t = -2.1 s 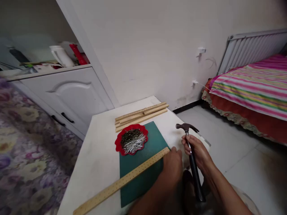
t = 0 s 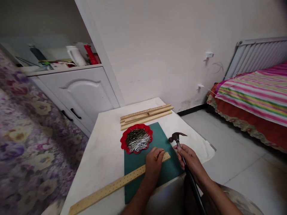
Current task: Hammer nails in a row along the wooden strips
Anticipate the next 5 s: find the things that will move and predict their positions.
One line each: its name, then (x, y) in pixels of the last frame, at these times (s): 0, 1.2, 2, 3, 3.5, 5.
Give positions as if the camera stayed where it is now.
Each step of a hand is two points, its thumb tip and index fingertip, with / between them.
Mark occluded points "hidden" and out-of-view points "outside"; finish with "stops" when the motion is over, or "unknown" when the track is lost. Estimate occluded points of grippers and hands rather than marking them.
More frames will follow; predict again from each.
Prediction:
claw hammer with black handle: (185, 165) (181, 170) (179, 161) (178, 158) (180, 159) (178, 165)
silver nail: hidden hidden hidden hidden (154, 156) (161, 150)
left hand: (164, 151)/(167, 154) (163, 152)/(165, 158) (164, 164)/(163, 158) (145, 140)/(147, 142) (155, 156)/(157, 159) (160, 154)/(162, 156)
right hand: (177, 147)/(176, 148) (173, 157)/(171, 160) (173, 148)/(170, 149) (171, 144)/(170, 147) (173, 144)/(171, 145) (173, 157)/(170, 159)

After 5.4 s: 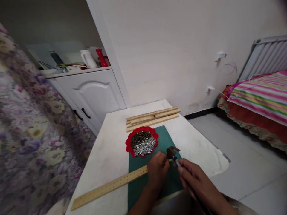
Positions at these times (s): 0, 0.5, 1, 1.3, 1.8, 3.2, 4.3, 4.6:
claw hammer with black handle: (185, 176) (184, 177) (189, 168) (187, 167) stops
silver nail: hidden hidden hidden hidden hidden (169, 159) (164, 154) (164, 153)
left hand: (165, 160)/(166, 165) (165, 160)/(167, 164) (157, 167)/(162, 163) (152, 155)/(155, 155) (151, 143)/(152, 145) (169, 160)/(169, 159) (161, 154)/(163, 157) (162, 154)/(164, 156)
right hand: (177, 166)/(179, 175) (177, 166)/(178, 174) (182, 155)/(179, 156) (180, 155)/(177, 157) (180, 154)/(177, 157) (173, 153)/(175, 151) (177, 151)/(177, 151) (177, 153)/(174, 154)

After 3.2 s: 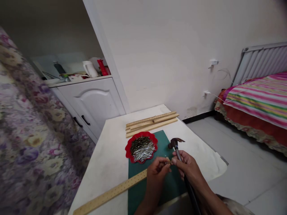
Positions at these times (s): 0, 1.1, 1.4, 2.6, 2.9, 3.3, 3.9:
claw hammer with black handle: (184, 171) (185, 171) (184, 172) (177, 177) (178, 174) stops
silver nail: (169, 163) (163, 159) stops
left hand: (169, 164)/(169, 163) (161, 159)/(163, 162) (162, 159)/(164, 161) (160, 161)/(162, 164) stops
right hand: (172, 158)/(174, 156) (176, 155)/(177, 155) (176, 157)/(174, 158) (168, 167)/(167, 170) (170, 164)/(167, 165) (168, 166)/(168, 168) (170, 165)/(168, 166)

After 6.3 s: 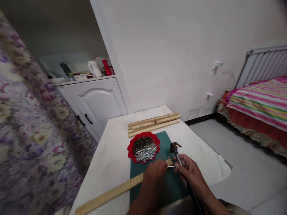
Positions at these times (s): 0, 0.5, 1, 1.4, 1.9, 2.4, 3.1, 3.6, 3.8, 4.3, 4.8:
claw hammer with black handle: (183, 173) (184, 175) (192, 177) (192, 176) (188, 181) (184, 184) (183, 184) (189, 176) (187, 175) (183, 174) (181, 175)
silver nail: (170, 167) (169, 166) (166, 163) (167, 162) (168, 161) (166, 164) (165, 163) (167, 164) (167, 164) (167, 164) hidden
left hand: (165, 169)/(168, 173) (169, 167)/(168, 165) (166, 163)/(166, 165) (167, 163)/(168, 165) (167, 163)/(169, 166) (165, 164)/(166, 170) (166, 164)/(168, 169) (149, 157)/(151, 157) (147, 154)/(150, 155) (148, 154)/(148, 156) (149, 159)/(151, 162)
right hand: (174, 162)/(175, 161) (174, 162)/(175, 161) (181, 157)/(181, 156) (181, 157)/(182, 156) (180, 164)/(177, 169) (176, 170)/(177, 179) (176, 171)/(177, 179) (181, 158)/(179, 160) (179, 160)/(178, 163) (177, 159)/(176, 163) (170, 163)/(171, 160)

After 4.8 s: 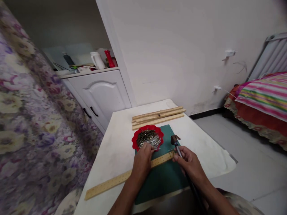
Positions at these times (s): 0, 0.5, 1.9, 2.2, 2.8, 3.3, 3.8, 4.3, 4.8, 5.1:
claw hammer with black handle: (183, 165) (185, 165) (189, 166) (185, 170) (181, 172) (182, 169) (184, 168) (184, 167) (184, 166) (187, 166)
silver nail: (156, 150) (169, 158) (167, 152) (167, 152) (165, 153) (166, 153) (167, 155) (167, 155) hidden hidden
silver nail: hidden hidden hidden hidden hidden hidden hidden hidden (164, 155) (171, 158)
left hand: (152, 150)/(154, 153) (167, 159)/(165, 158) (166, 153)/(168, 155) (165, 153)/(167, 156) (164, 154)/(165, 158) (166, 154)/(168, 157) (149, 147)/(150, 148) (149, 147)/(149, 149) (160, 155)/(162, 158) (168, 159)/(169, 162)
right hand: (173, 154)/(174, 152) (174, 153)/(176, 150) (180, 151)/(180, 152) (176, 155)/(175, 160) (173, 160)/(173, 166) (175, 158)/(174, 163) (176, 155)/(177, 163) (177, 155)/(177, 161) (175, 154)/(176, 153) (178, 154)/(179, 152)

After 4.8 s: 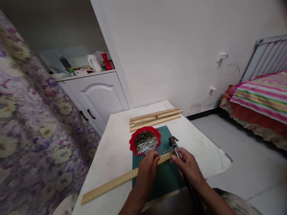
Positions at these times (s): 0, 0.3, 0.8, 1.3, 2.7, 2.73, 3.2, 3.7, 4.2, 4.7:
claw hammer with black handle: (181, 167) (184, 166) (183, 168) (185, 167) (179, 175) (179, 175) (182, 168) (181, 168) stops
silver nail: (161, 156) (167, 159) (166, 157) stops
left hand: (158, 157)/(159, 160) (165, 161)/(166, 163) (164, 158)/(164, 157) (164, 157)/(165, 159) (162, 159)/(165, 162) (163, 159)/(165, 162) (144, 149)/(146, 149) (143, 147)/(144, 148) (142, 149)/(143, 150) (142, 151)/(144, 151)
right hand: (172, 155)/(173, 154) (174, 155)/(176, 153) (174, 154)/(175, 153) (176, 153)/(177, 154) (172, 167)/(173, 172) (172, 166)/(173, 171) (175, 156)/(176, 163) (174, 157)/(176, 167) (174, 157)/(176, 166) (172, 156)/(175, 165)

